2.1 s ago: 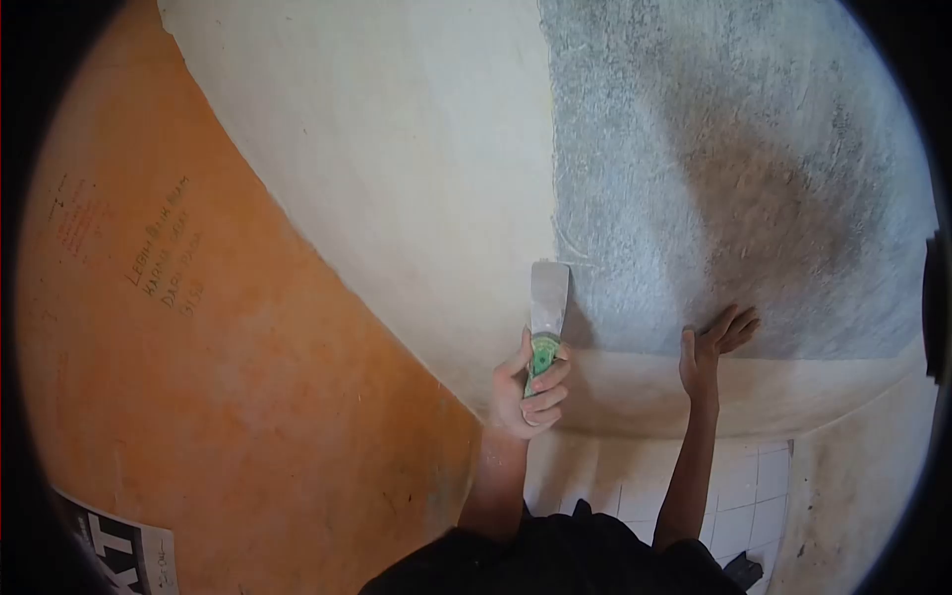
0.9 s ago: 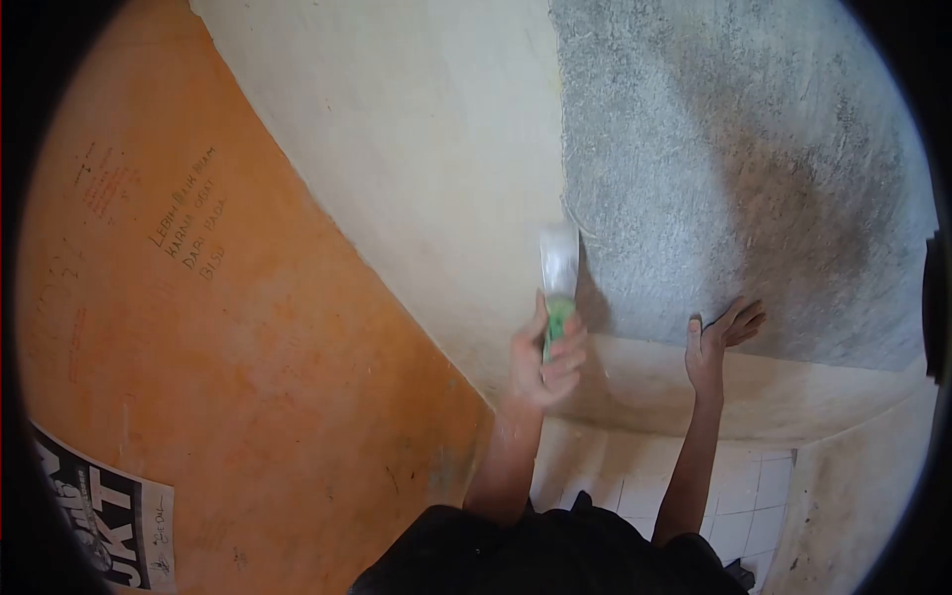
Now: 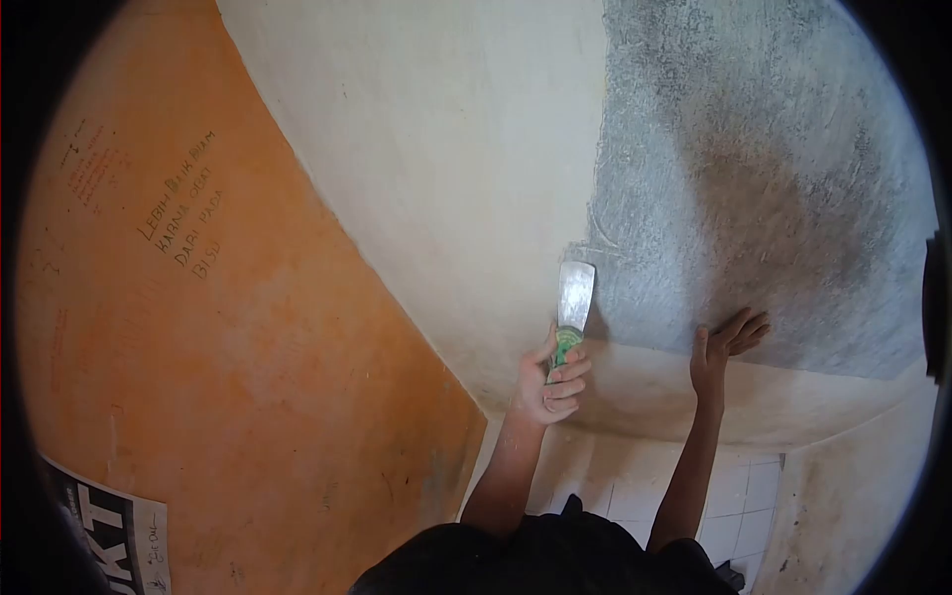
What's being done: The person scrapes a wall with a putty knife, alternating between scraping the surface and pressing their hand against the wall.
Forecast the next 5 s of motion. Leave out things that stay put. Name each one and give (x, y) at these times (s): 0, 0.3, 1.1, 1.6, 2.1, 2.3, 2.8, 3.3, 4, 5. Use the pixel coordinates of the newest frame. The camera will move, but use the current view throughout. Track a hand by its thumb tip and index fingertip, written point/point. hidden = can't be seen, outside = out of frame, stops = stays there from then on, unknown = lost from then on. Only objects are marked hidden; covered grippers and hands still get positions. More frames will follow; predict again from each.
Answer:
putty knife with green handle: (571, 323) (558, 283) (575, 324) (581, 307) (582, 310) (582, 314) (581, 313) (586, 301) (582, 301) (581, 314)
left hand: (550, 320)/(563, 354) (526, 287)/(569, 311) (459, 303)/(437, 275) unknown

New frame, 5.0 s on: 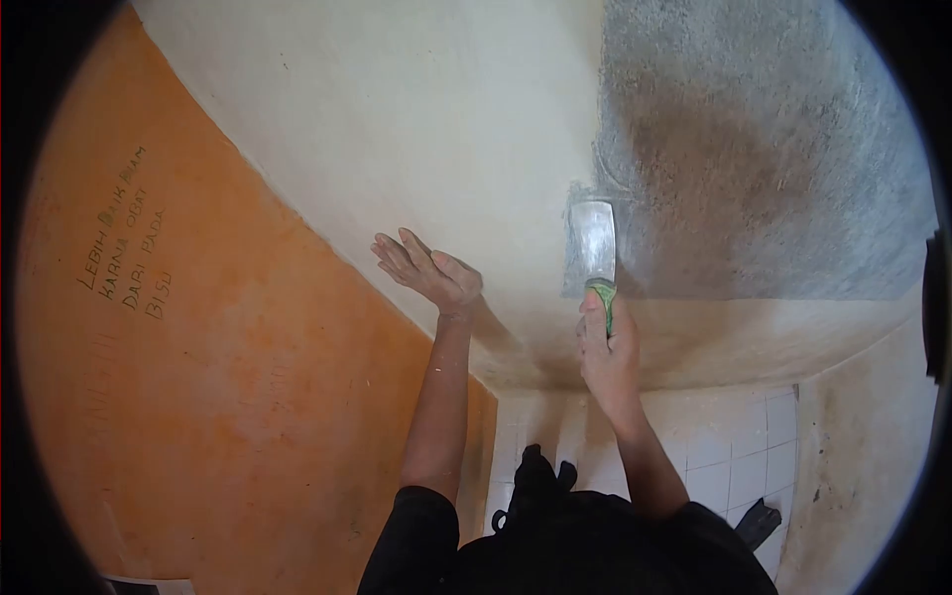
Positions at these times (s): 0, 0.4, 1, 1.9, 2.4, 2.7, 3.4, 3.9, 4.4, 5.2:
putty knife with green handle: (599, 272) (593, 254) (618, 210) (601, 256) (609, 169) (594, 250) (585, 238) (587, 279) (578, 287) (584, 248)
left hand: (434, 251)/(398, 228) (434, 253)/(398, 229) (432, 253)/(396, 230) (431, 254)/(396, 231) (431, 254)/(397, 231) (430, 253)/(397, 231) (467, 260)/(399, 236) (477, 263)/(399, 242) (477, 262)/(397, 243) unknown
right hand: (588, 297)/(579, 308) (587, 283)/(579, 295) (612, 238)/(599, 261) (596, 283)/(581, 306) (595, 221)/(582, 250) (589, 278)/(576, 297) (580, 257)/(568, 285) (580, 296)/(572, 317) (570, 304)/(562, 322) (570, 270)/(564, 289)

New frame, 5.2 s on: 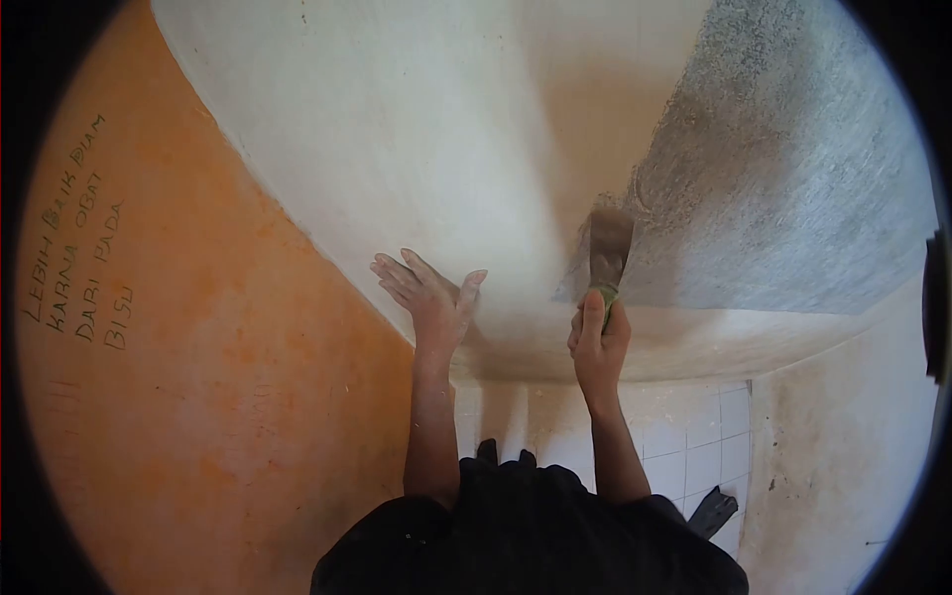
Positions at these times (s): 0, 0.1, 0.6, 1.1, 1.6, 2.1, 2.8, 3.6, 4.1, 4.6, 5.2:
putty knife with green handle: (605, 278) (582, 314) (573, 316) (584, 304) (634, 253) (620, 270) (623, 269) (616, 265) (612, 273) stops
right hand: (592, 299)/(583, 316) (573, 325)/(565, 340) (563, 333)/(555, 346) (576, 319)/(564, 341) (629, 272)/(602, 298) (617, 289)/(596, 322) (611, 294)/(593, 319) (608, 286)/(589, 310) (611, 279)/(594, 315) (614, 278)/(594, 315) (615, 289)/(592, 324)

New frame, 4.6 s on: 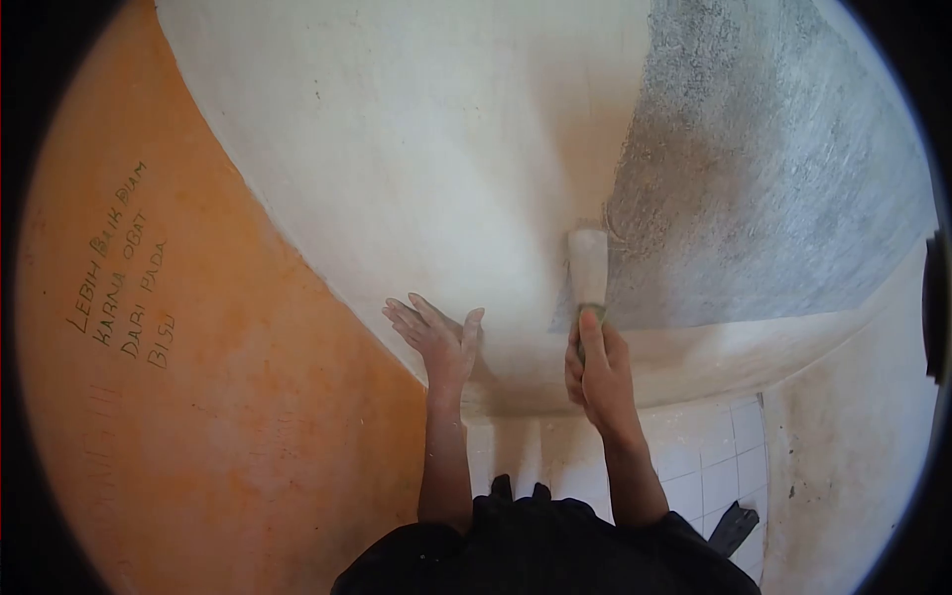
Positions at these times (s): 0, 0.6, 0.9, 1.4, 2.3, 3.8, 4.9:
putty knife with green handle: (589, 297) (589, 303) (604, 267) (596, 297) (600, 287) (589, 289) (596, 294)
left hand: (479, 313)/(405, 295) (479, 314)/(406, 295) (480, 313)/(406, 294) (479, 315)/(408, 293) (476, 314)/(407, 294) (490, 340)/(466, 313) (602, 323)/(583, 297)
right hand: (590, 304)/(576, 338) (593, 314)/(576, 347) (606, 287)/(588, 324) (605, 300)/(583, 337) (597, 302)/(585, 333) (589, 302)/(564, 330) (741, 289)/(763, 269)

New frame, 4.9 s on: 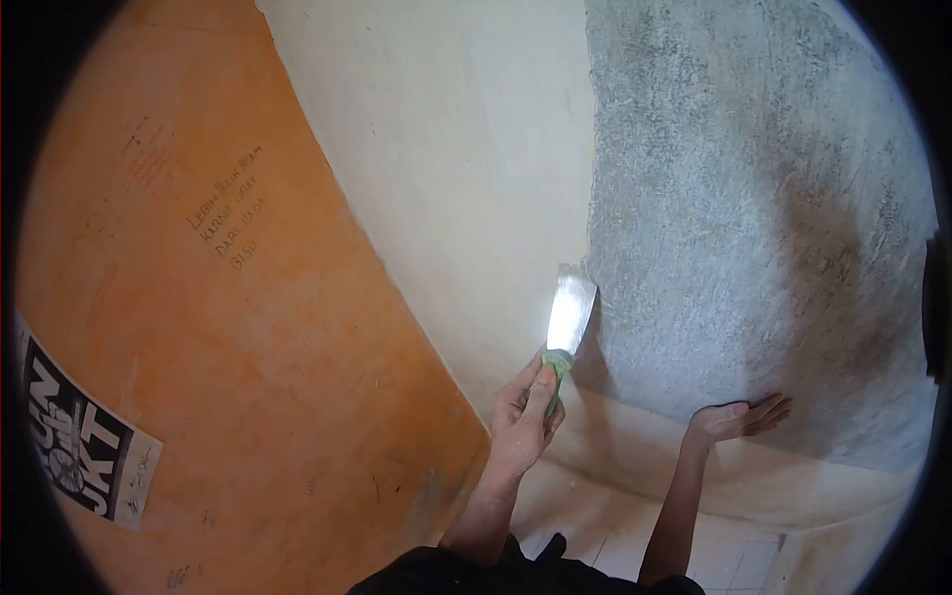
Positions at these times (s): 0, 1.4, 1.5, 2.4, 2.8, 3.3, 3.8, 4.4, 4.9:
putty knife with green handle: (561, 345) (545, 355) (554, 329) (550, 325) (545, 331) (544, 220) (549, 351) (564, 286) (562, 333)
left hand: (548, 370)/(554, 345) (536, 364)/(562, 352) (536, 352)/(561, 344) (539, 352)/(563, 336) (534, 356)/(559, 340) (538, 267)/(575, 272) (534, 355)/(577, 367) (536, 310)/(561, 337) (542, 341)/(560, 373)

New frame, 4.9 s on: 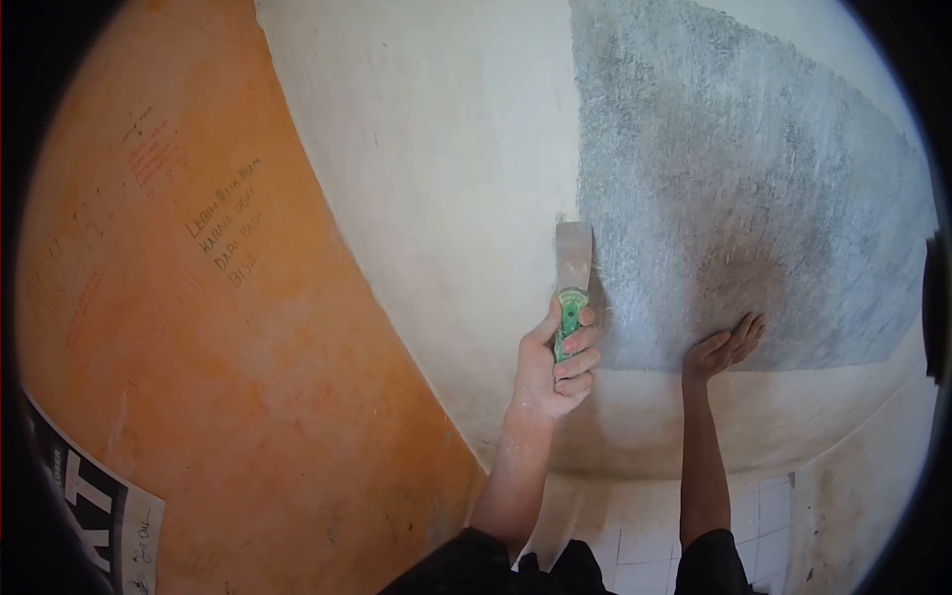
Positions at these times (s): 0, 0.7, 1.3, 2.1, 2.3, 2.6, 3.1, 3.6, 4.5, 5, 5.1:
putty knife with green handle: (573, 289) (568, 302) (573, 266) (566, 291) (573, 258) (572, 290) (578, 304) (573, 278) (569, 276) (569, 281) (569, 303)
left hand: (554, 302)/(581, 321) (551, 304)/(580, 321) (552, 276)/(584, 290) (546, 299)/(575, 314) (554, 273)/(587, 290) (550, 308)/(580, 324) (560, 312)/(586, 330) (550, 288)/(581, 305) (549, 291)/(567, 311) (552, 294)/(571, 313) (553, 306)/(568, 327)

